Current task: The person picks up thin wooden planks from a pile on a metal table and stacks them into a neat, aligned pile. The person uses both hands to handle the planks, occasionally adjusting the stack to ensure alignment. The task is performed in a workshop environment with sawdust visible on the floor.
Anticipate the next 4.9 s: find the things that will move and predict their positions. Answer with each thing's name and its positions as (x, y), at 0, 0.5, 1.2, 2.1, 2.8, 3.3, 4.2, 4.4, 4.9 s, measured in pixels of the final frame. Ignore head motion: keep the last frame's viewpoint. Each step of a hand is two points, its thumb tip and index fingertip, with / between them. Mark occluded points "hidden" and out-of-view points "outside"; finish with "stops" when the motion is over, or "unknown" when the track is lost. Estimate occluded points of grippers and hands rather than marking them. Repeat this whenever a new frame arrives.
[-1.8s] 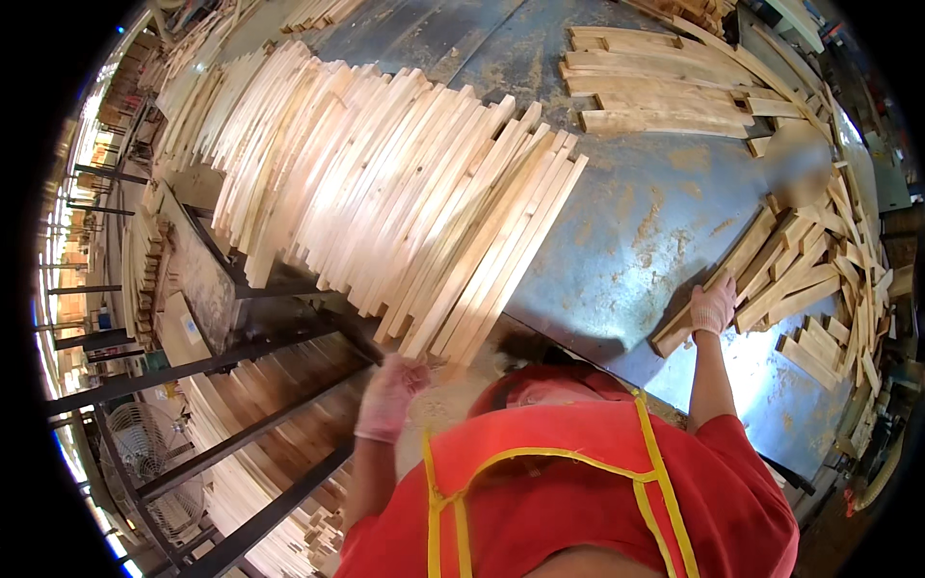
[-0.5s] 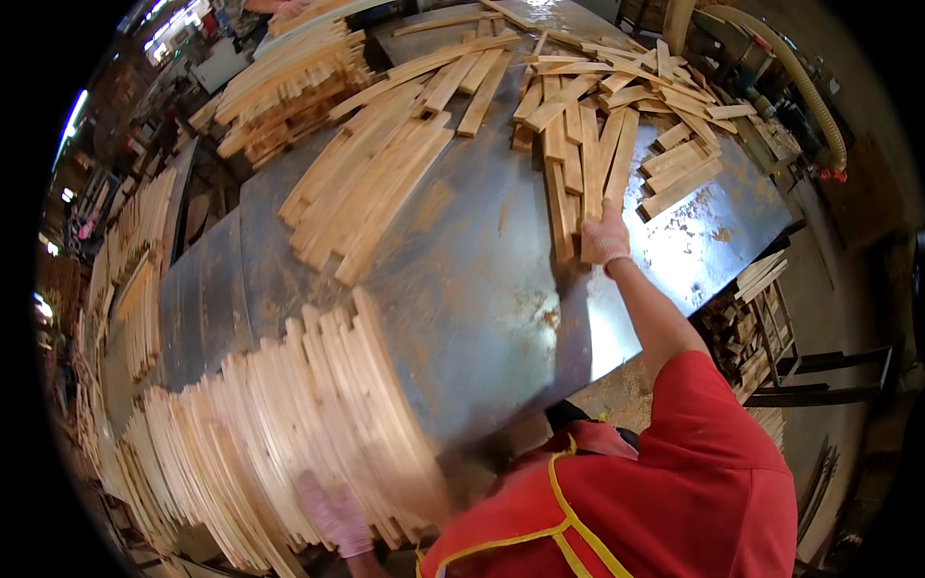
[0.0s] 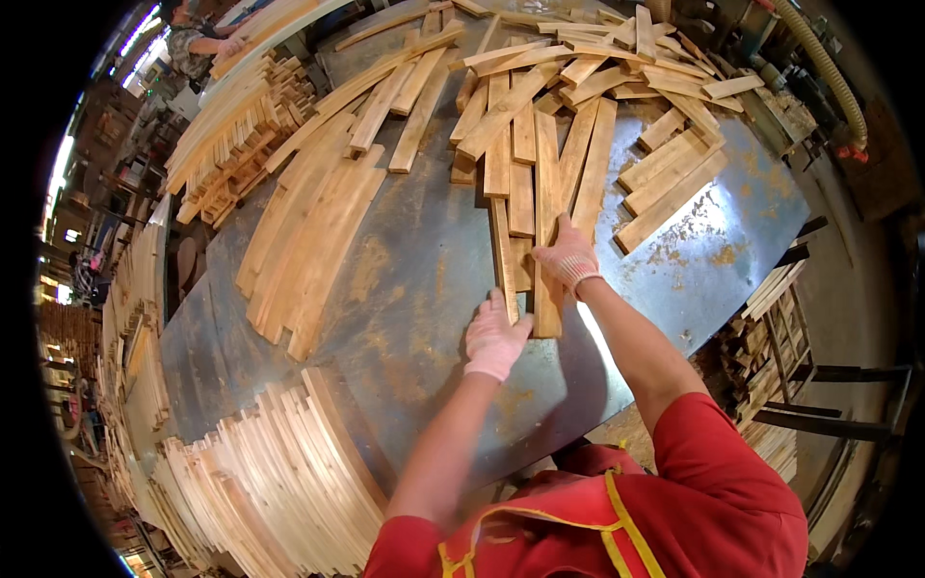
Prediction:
small bunch of wooden planks: (529, 246) (451, 386) (367, 468) hidden hidden hidden hidden hidden hidden
bunch of several wooden planks: (506, 144) (506, 144) (506, 144) (505, 168) (451, 338) (423, 396) (391, 415) (394, 399) (419, 393)
thin wooden plank: hidden hidden hidden hidden (472, 258) (472, 258) (472, 239) (490, 272) (435, 446)
left hand: (522, 320)/(494, 301) (482, 495)/(472, 482) (454, 484)/(411, 462) (503, 158)/(475, 155) (470, 435)/(468, 412) (458, 507)/(408, 501) (437, 479)/(397, 470) (437, 476)/(398, 466) (465, 554)/(446, 556)
right hand: (539, 253)/(560, 228) (473, 427)/(469, 384) (429, 390)/(425, 377) (520, 141)/(528, 142) (473, 373)/(469, 361) (456, 461)/(447, 420) (476, 257)/(481, 208) (485, 290)/(485, 249) (446, 450)/(443, 429)

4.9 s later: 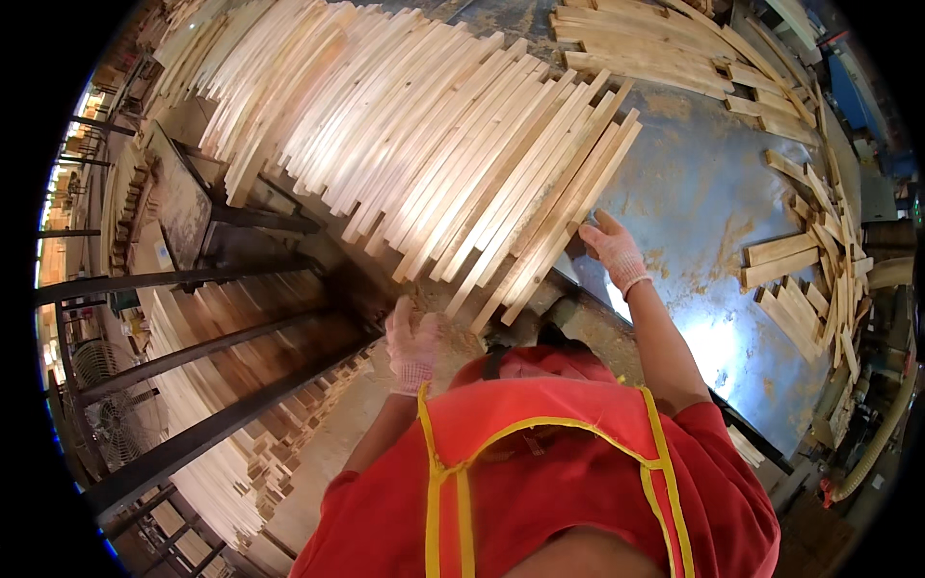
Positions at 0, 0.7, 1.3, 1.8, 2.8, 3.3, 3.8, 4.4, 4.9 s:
thin wooden plank: (581, 217) (594, 218) (639, 219) (629, 205) (552, 191) (568, 169) (558, 184) (596, 205) (539, 179)
wide bundle of aligned planks: hidden hidden hidden hidden hidden (460, 122) (460, 122) (460, 122) (480, 155)
left hand: (441, 315)/(417, 298) (538, 244)/(520, 207) (559, 258)/(552, 210) (582, 258)/(581, 204) (341, 164)/(326, 135) (519, 187)/(505, 161) (373, 69)/(365, 65) (490, 257)/(492, 251) (338, 215)/(345, 216)
right hand: (578, 229)/(579, 219) (575, 230)/(582, 231) (632, 228)/(632, 225) (625, 215)/(624, 212) (579, 129)/(597, 100) (564, 120)/(562, 101) (519, 197)/(571, 196) (590, 210)/(596, 204) (535, 198)/(540, 175)

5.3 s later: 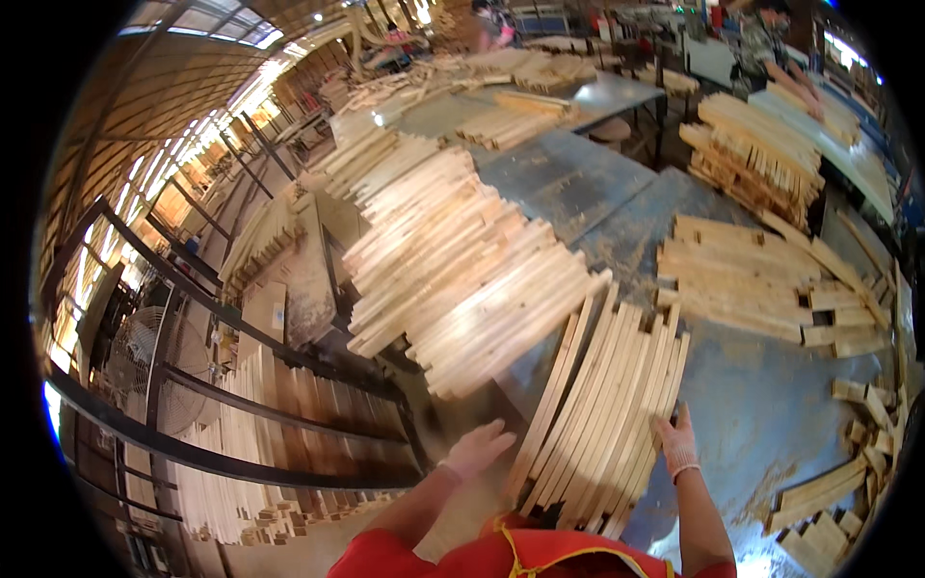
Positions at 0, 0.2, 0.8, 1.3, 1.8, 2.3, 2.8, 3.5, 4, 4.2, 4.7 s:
wide bundle of aligned planks: (607, 412) (612, 408) (697, 253) (595, 400) (595, 398) (588, 397) (592, 390) (581, 384) (586, 366) stops
batch of flat wooden planks: (737, 277) (737, 277) (737, 277) (737, 277) (737, 277) (737, 277) (737, 277) (737, 277) (737, 277) (737, 277) (720, 291)
left hand: (511, 437)/(499, 427) (586, 391)/(555, 376) (620, 295)/(595, 241) (538, 366)/(554, 340) (486, 433)/(484, 432) (507, 467)/(519, 477) (573, 429)/(577, 388) (448, 301)/(438, 272) (622, 418)/(635, 382) (611, 411)/(631, 385) (611, 410)/(615, 400)
right hand: (658, 415)/(670, 405) (656, 416)/(671, 402) (746, 353)/(779, 325) (624, 449)/(651, 424) (628, 454)/(646, 435) (610, 448)/(631, 426) (614, 445)/(627, 427) (572, 437)/(623, 425) (658, 404)/(663, 391) (741, 333)/(750, 322) (721, 234)/(735, 220)

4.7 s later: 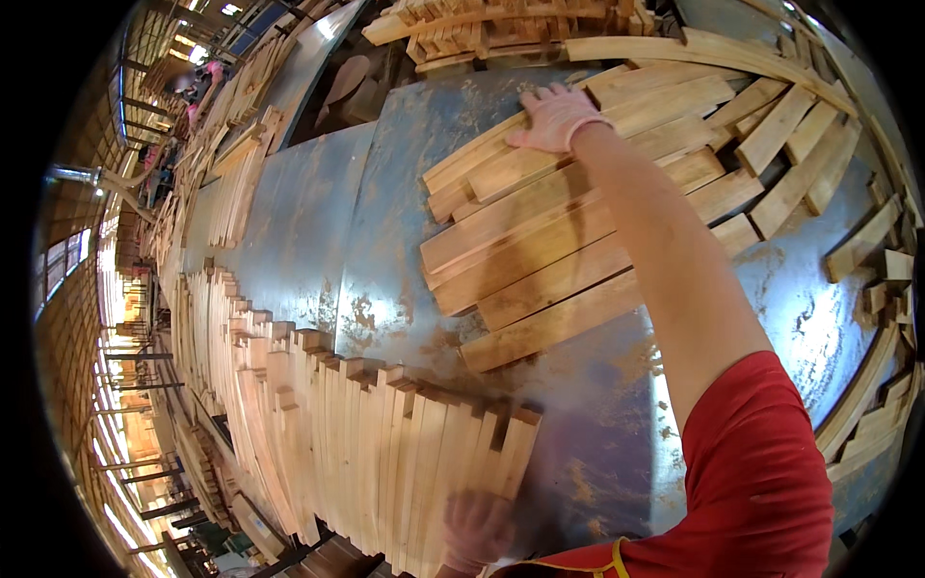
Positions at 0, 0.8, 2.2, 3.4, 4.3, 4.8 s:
batch of flat wooden planks: (571, 217) (665, 409) (722, 454) (727, 469) (649, 500) (642, 522)
reddish-brown wooden plank: hidden hidden hidden hidden (593, 457) (570, 499)
left hand: (506, 519)/(502, 510) (502, 511)/(498, 488) (555, 549)/(537, 512) (528, 547)/(501, 522) (629, 514)/(608, 482) (550, 569)/(525, 553)
right hand: (513, 137)/(524, 93) (787, 415)/(800, 399) (788, 505)/(815, 469) (694, 487)/(700, 465) (689, 494)/(714, 460) (566, 562)/(579, 529)

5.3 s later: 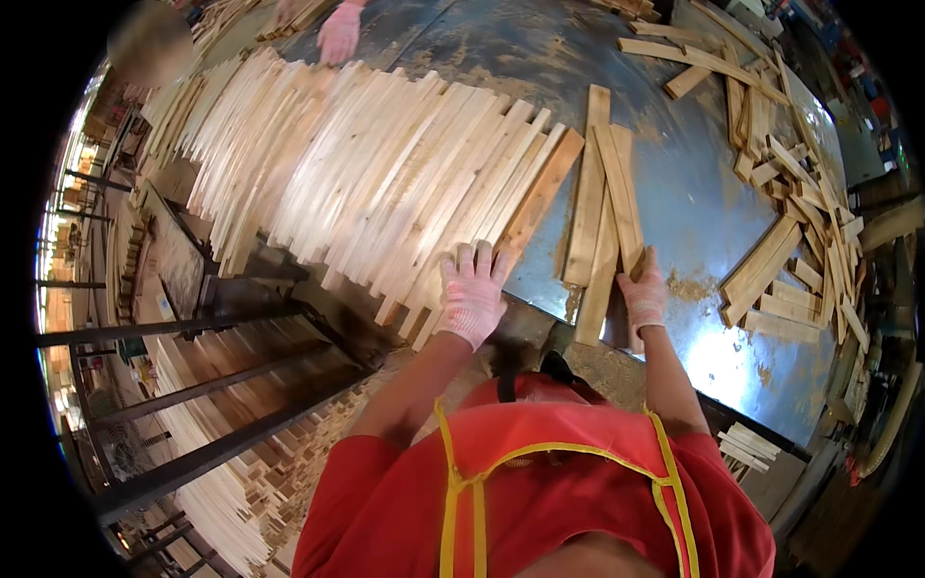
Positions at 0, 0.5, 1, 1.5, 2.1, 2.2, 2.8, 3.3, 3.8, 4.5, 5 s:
reddish-brown wooden plank: (532, 214) (524, 209) (524, 209) (524, 209) (524, 209) (524, 209) (511, 198) (408, 195) (433, 190) (423, 207) (423, 207)
thin wooden plank: (601, 267) (601, 267) (627, 242) (539, 225) (539, 215) (539, 215) hidden hidden hidden hidden hidden
thin wooden plank: (588, 185) (588, 185) (588, 185) (588, 175) (610, 231) (550, 228) (540, 236) (540, 236) (544, 233) hidden hidden
left hand: (499, 299)/(496, 249) (500, 303)/(482, 264) (497, 295)/(492, 252) (516, 314)/(504, 268) (505, 283)/(497, 255) (506, 270)/(497, 243) (502, 238)/(483, 219) (420, 215)/(403, 191) (440, 165)/(436, 170) (411, 221)/(393, 174) (655, 321)/(650, 285)
right hand: (615, 274)/(644, 244) (523, 282)/(538, 268) (614, 243)/(636, 208) (551, 250)/(565, 228) (566, 310)/(594, 273) (520, 320)/(529, 281) (575, 116)/(569, 105) (541, 146)/(537, 129) (523, 260)/(541, 235) (701, 231)/(710, 225) (714, 296)/(748, 283)

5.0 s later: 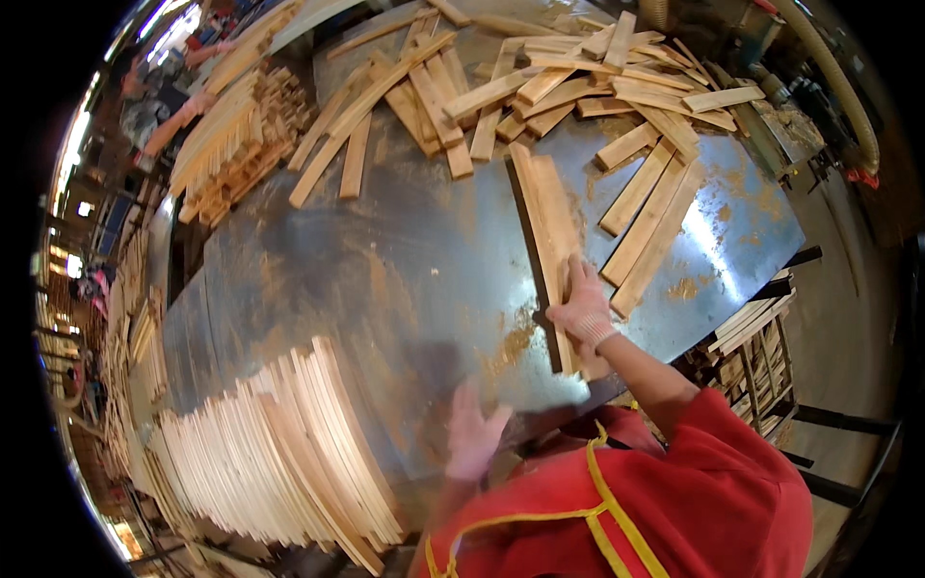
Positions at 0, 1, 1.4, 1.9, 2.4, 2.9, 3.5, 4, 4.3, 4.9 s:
pair of wooden planks: (556, 253) (371, 431) (366, 436) hidden hidden hidden hidden hidden hidden hidden
three wooden planks: (653, 220) (653, 220) (653, 220) (643, 226) (597, 296) (448, 384) (385, 421) (408, 412) (394, 420) (380, 407)
left hand: (505, 407)/(478, 380) (401, 479)/(367, 469) (442, 467)/(410, 448) (599, 257)/(586, 222) (568, 329)/(559, 319) (450, 483)/(419, 476) (403, 505)/(370, 502) (426, 520)/(436, 513) (371, 532)/(382, 512) (350, 517)/(319, 509)
right hand: (554, 306)/(576, 251) (403, 448)/(402, 419) (487, 337)/(485, 313) (661, 228)/(679, 220) (599, 333)/(612, 305) (443, 400)/(442, 369) (528, 327)/(498, 313) (401, 422)/(409, 399) (407, 430)/(403, 394) (557, 333)/(560, 306)

